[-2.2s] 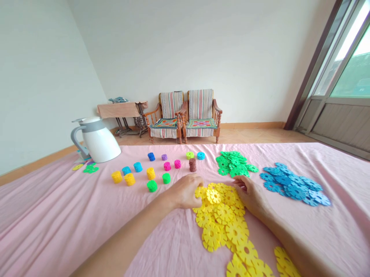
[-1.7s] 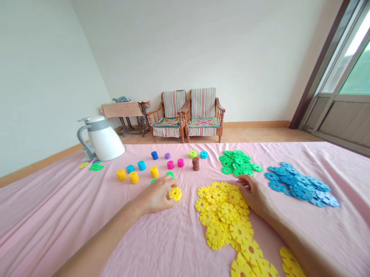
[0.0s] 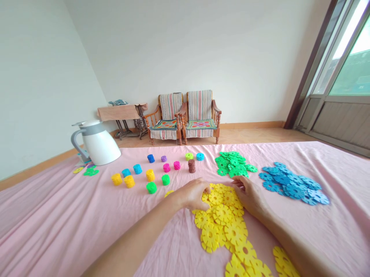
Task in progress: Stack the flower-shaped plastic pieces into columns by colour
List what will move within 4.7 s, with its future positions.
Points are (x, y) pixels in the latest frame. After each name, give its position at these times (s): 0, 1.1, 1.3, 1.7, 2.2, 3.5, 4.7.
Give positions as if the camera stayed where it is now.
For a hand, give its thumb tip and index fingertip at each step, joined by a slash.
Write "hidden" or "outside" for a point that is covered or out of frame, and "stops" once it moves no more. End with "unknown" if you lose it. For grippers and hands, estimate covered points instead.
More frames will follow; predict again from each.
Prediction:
yellow flower-shaped piece: (205, 198) (170, 197) (171, 197) hidden hidden hidden hidden
yellow flower-shaped piece: hidden (201, 195) (201, 195) (201, 195) (201, 194) (171, 197) hidden
yellow flower-shaped piece: hidden (196, 209) (196, 209) (196, 209) (196, 209) (196, 209) (171, 193)
left hand: (207, 209)/(209, 197) (167, 201)/(172, 194) (167, 201)/(171, 195) (183, 197)/(188, 192) (198, 201)/(203, 194) (169, 201)/(176, 191) (168, 198)/(173, 190)

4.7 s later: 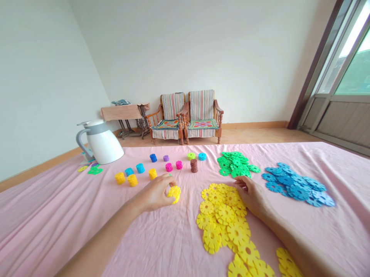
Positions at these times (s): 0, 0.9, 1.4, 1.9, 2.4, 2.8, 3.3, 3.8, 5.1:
yellow flower-shaped piece: (207, 208) (207, 208) (207, 210) (208, 211) (173, 191) (173, 193) (174, 193) (174, 193) hidden
left hand: (171, 197)/(176, 189) (200, 213)/(202, 205) (206, 218)/(205, 207) (205, 220)/(206, 207) (170, 197)/(172, 189) (171, 200)/(174, 191) (171, 199)/(177, 185) (225, 228)/(225, 208) (191, 201)/(193, 190)

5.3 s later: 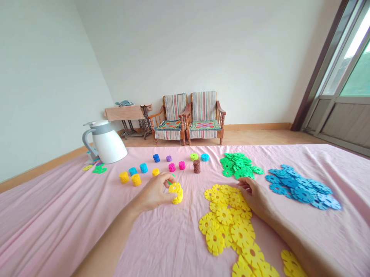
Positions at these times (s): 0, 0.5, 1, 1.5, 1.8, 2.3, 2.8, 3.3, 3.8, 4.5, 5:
pile of yellow flower-shaped pieces: (229, 222) (229, 222) (229, 222) (229, 222) (229, 222) (229, 222) (229, 222) (229, 222) (231, 223) (223, 204) (223, 202)
left hand: (175, 195)/(176, 185) (176, 199)/(178, 190) (165, 195)/(169, 193) (166, 202)/(171, 204) (166, 201)/(172, 204) (166, 202)/(173, 206) (167, 202)/(173, 206) (167, 196)/(171, 194) outside (228, 225)/(230, 209) (206, 223)/(209, 208)
right hand: (240, 187)/(237, 182) (240, 187)/(238, 182) (240, 185)/(236, 182) (211, 201)/(204, 205) (195, 198)/(189, 201) (193, 200)/(188, 204) (192, 201)/(187, 204) (234, 197)/(229, 197) outside/(245, 231) (228, 200)/(218, 187) (241, 182)/(234, 179)

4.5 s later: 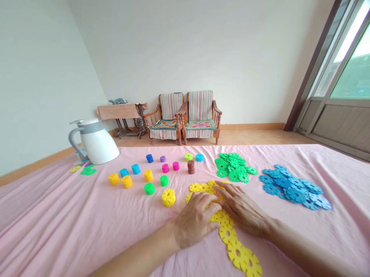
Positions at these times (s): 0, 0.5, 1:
yellow flower-shaped piece: hidden (192, 219) (171, 188)
left hand: (222, 229)/(224, 211) (199, 227)/(202, 211) (174, 193)/(176, 183)
right hand: (222, 202)/(212, 188) (235, 184)/(228, 180) (233, 186)/(227, 181)

